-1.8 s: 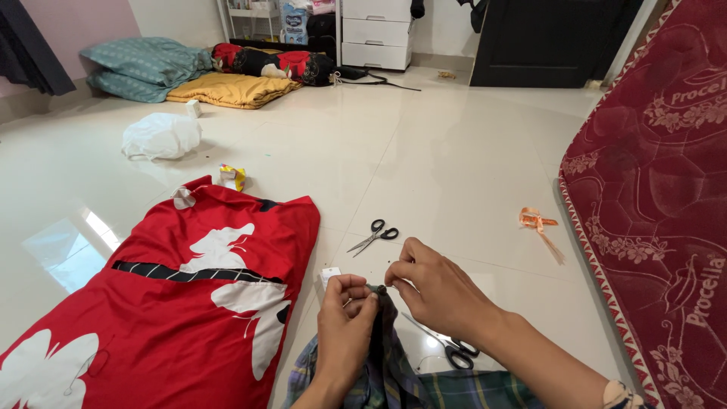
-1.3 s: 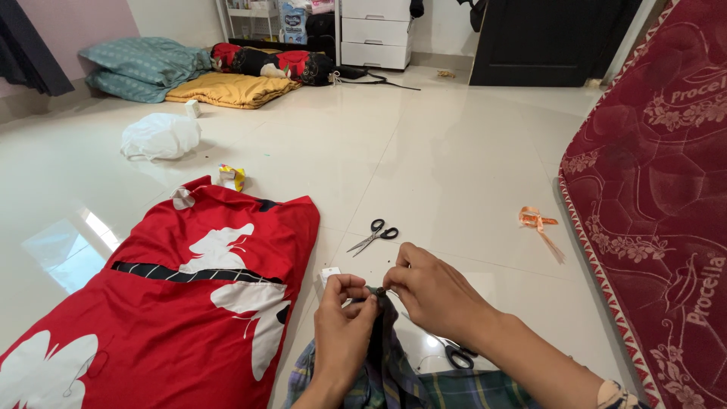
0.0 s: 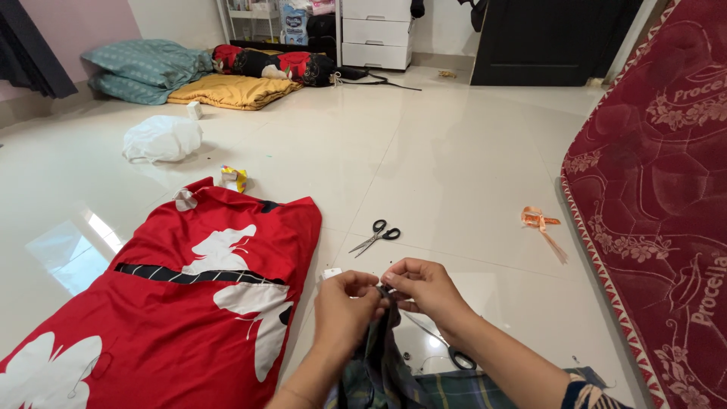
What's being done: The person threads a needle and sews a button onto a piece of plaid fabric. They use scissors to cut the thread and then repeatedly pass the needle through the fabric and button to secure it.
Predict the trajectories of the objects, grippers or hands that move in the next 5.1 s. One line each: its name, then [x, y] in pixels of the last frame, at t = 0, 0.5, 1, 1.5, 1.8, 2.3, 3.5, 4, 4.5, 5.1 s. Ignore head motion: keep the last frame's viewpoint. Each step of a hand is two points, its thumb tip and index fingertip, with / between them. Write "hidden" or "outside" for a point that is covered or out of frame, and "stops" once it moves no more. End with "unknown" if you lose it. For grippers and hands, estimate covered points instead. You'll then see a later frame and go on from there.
green plaid fabric with button: [377, 364] [372, 363] [366, 362] [361, 359] [358, 359] [363, 358] [369, 361] [375, 363] stops
sewing needle with thread: [381, 284] [384, 276] [389, 268] [393, 258] [389, 282] [384, 315] [382, 301] hidden hidden hidden
left hand: [375, 289]/[377, 282] [379, 294]/[373, 295] [365, 283]/[365, 289] [349, 292]/[347, 300] [349, 289]/[346, 294] [362, 297]/[355, 287] [370, 304]/[368, 295] [383, 298]/[368, 268] [378, 291]/[370, 272] [375, 293]/[372, 277]
right hand: [389, 275]/[388, 283] [387, 279]/[384, 289] [376, 296]/[378, 288] [422, 210]/[422, 218] [401, 230]/[404, 235] [391, 317]/[388, 314] [389, 306]/[390, 309] [391, 301]/[387, 304] [389, 301]/[381, 300] [398, 295]/[393, 296]

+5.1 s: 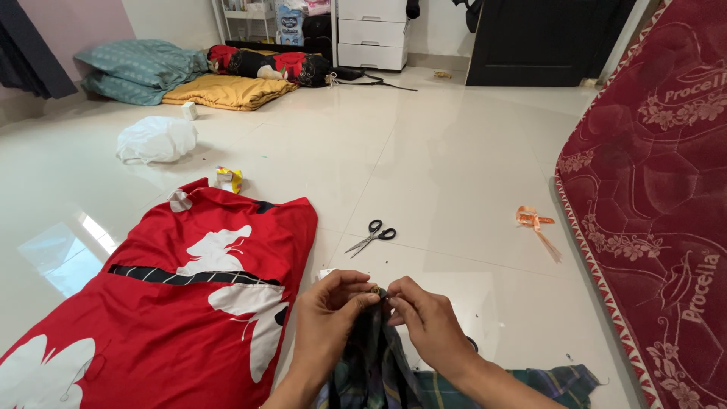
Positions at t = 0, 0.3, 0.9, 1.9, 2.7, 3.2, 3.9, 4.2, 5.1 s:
green plaid fabric with button: [373, 364] [373, 363] [375, 361] [369, 364] [370, 356] [373, 358] [375, 359] [376, 360] [392, 371]
sewing needle with thread: hidden hidden [386, 300] hidden [381, 285] [383, 286] [382, 287] hidden hidden
left hand: [371, 296]/[369, 280] [377, 294]/[374, 278] [374, 296]/[371, 279] [372, 281]/[362, 264] [362, 271]/[363, 263] [366, 275]/[365, 265] [365, 278]/[369, 270] [371, 282]/[374, 271] [367, 283]/[377, 294]
right hand: [395, 298]/[389, 298] [393, 297]/[384, 297] [395, 295]/[388, 297] [384, 295]/[380, 297] [388, 285]/[379, 284] [387, 292]/[378, 293] [388, 293]/[382, 293] [393, 286]/[391, 291] [380, 287]/[380, 287]

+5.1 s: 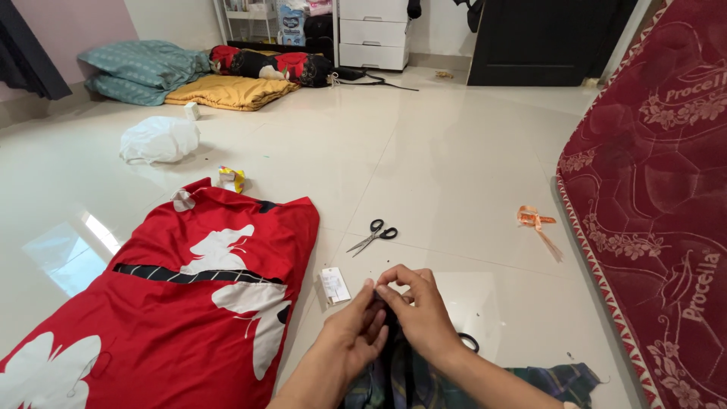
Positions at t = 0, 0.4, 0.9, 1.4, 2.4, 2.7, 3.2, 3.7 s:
green plaid fabric with button: [393, 370] [389, 364] [376, 365] [380, 364] [381, 364] [381, 364] stops
sewing needle with thread: hidden hidden [459, 228] [385, 287] [383, 295] stops
left hand: [368, 283]/[378, 294] [370, 289]/[375, 296] [350, 291]/[355, 299] [362, 291]/[362, 291] [366, 292]/[363, 291] [370, 293]/[364, 290] [380, 303]/[375, 298] [375, 298]/[370, 294]
right hand: [381, 286]/[380, 287] [409, 255]/[407, 258] [465, 204]/[463, 210] [393, 287]/[390, 290] [393, 298]/[393, 298] [392, 300]/[392, 300] [400, 312]/[393, 304] [387, 291]/[390, 291]

